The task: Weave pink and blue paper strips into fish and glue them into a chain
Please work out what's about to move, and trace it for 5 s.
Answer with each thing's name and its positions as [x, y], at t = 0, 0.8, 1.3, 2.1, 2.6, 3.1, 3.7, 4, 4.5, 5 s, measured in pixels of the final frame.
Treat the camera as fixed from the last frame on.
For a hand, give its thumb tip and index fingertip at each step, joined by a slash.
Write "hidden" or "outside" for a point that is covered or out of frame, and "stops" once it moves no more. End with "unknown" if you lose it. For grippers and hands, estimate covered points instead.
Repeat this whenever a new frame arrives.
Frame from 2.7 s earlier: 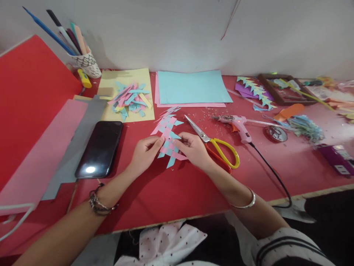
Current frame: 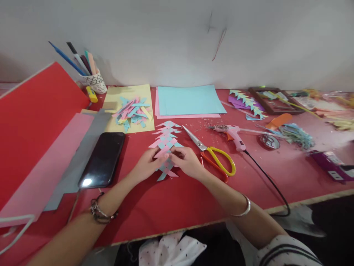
pink and blue paper fish chain: [166, 148] [163, 148] [159, 148] [160, 144] [167, 146] [170, 145] [176, 141] [176, 142] stops
blue thread tassel: hidden hidden hidden [219, 127] [191, 161] [193, 159] stops
left hand: [169, 154]/[164, 160] [174, 161]/[165, 168] [169, 155]/[160, 165] [171, 151]/[163, 161] [174, 151]/[173, 169] [184, 163]/[181, 168] [181, 164]/[182, 167] [182, 164]/[181, 167] [181, 165]/[180, 169] [180, 165]/[181, 172]
right hand: [168, 155]/[172, 161] [172, 152]/[171, 155] [257, 123]/[255, 122] [229, 116]/[227, 114] [181, 164]/[180, 159] [186, 159]/[184, 161] [185, 161]/[184, 163] [183, 163]/[185, 163] stops

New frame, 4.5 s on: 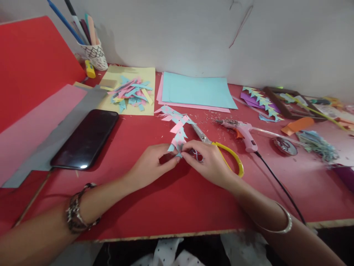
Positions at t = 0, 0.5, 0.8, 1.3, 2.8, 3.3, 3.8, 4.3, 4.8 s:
pink and blue paper fish chain: [178, 129] [179, 130] [175, 133] [167, 137] [168, 141] [170, 141] [170, 141] [167, 136] [166, 130]
blue thread tassel: [195, 154] [195, 153] [195, 159] [193, 159] [196, 158] [197, 164] [196, 159] [165, 146] [165, 146]
left hand: [179, 157]/[178, 161] [178, 155]/[178, 164] [176, 151]/[174, 156] [175, 154]/[171, 161] [179, 161]/[175, 169] [177, 156]/[172, 169] [174, 152]/[178, 158] [164, 137]/[164, 144] [161, 135]/[161, 143]
right hand: [183, 153]/[182, 158] [183, 156]/[182, 154] [185, 155]/[180, 154] [184, 154]/[182, 158] [184, 157]/[184, 155] [185, 155]/[177, 152] [184, 155]/[179, 153] [194, 156]/[189, 152] [208, 152]/[210, 147]

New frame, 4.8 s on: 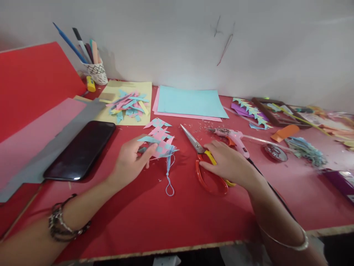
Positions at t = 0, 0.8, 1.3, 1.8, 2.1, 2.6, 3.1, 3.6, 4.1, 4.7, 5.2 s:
pink and blue paper fish chain: [159, 139] [157, 130] [157, 129] [159, 133] [160, 133] [159, 134] stops
scissors with yellow and red handles: [204, 153] [196, 180] [200, 173] stops
left hand: [155, 144]/[154, 151] [149, 136]/[149, 139] [149, 135]/[150, 137] [153, 144]/[160, 145] [153, 146]/[160, 147] [153, 146]/[160, 146] [153, 146]/[160, 147] [154, 147]/[161, 147] [155, 148]/[163, 149] stops
right hand: [201, 159]/[203, 154] [183, 195]/[179, 170] [195, 177]/[187, 169] [195, 176]/[185, 164] stops

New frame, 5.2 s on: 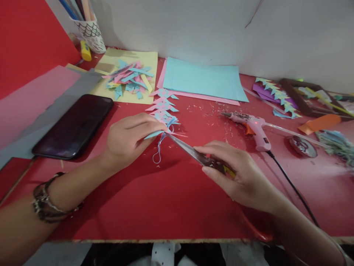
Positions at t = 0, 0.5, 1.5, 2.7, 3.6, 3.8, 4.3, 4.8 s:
pink and blue paper fish chain: [163, 115] [164, 114] [163, 115] [172, 119] [174, 138] stops
scissors with yellow and red handles: [213, 163] [215, 163] [214, 164] [235, 175] [229, 187] [229, 187] [231, 187] [233, 189]
left hand: [159, 131]/[168, 133] [158, 130]/[167, 132] [159, 132]/[168, 134] [161, 128]/[170, 135] [162, 138]/[150, 155] [164, 139]/[150, 157] [162, 137]/[151, 153] [159, 135]/[151, 150]
right hand: [205, 166]/[193, 154] [206, 167]/[194, 154] [204, 167]/[194, 155] [218, 171]/[198, 156] [215, 174]/[193, 181] [211, 177]/[204, 196] [220, 184]/[202, 193] [217, 180]/[206, 192]

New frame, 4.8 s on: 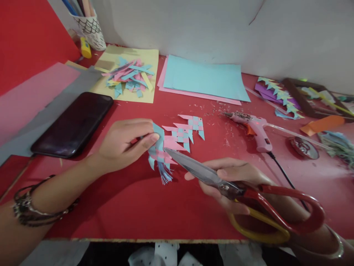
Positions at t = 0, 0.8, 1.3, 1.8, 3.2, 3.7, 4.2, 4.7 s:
pink and blue paper fish chain: [175, 138] [176, 138] [177, 137] [178, 137] [175, 125] [176, 129] [179, 132] [177, 139]
scissors with yellow and red handles: [232, 190] [230, 190] [230, 189] hidden [221, 170] stops
pink hot glue gun: [256, 126] [256, 126] [256, 126] [256, 126] [258, 126] [277, 118] [273, 106] [244, 119]
left hand: [158, 134]/[150, 150] [162, 140]/[157, 153] [161, 140]/[155, 155] [163, 143]/[160, 152] [146, 118]/[148, 120] [152, 123]/[152, 129] [161, 130]/[160, 139] [165, 132]/[163, 144]
right hand: [216, 181]/[204, 193] [222, 188]/[206, 189] [227, 186]/[206, 194] unknown

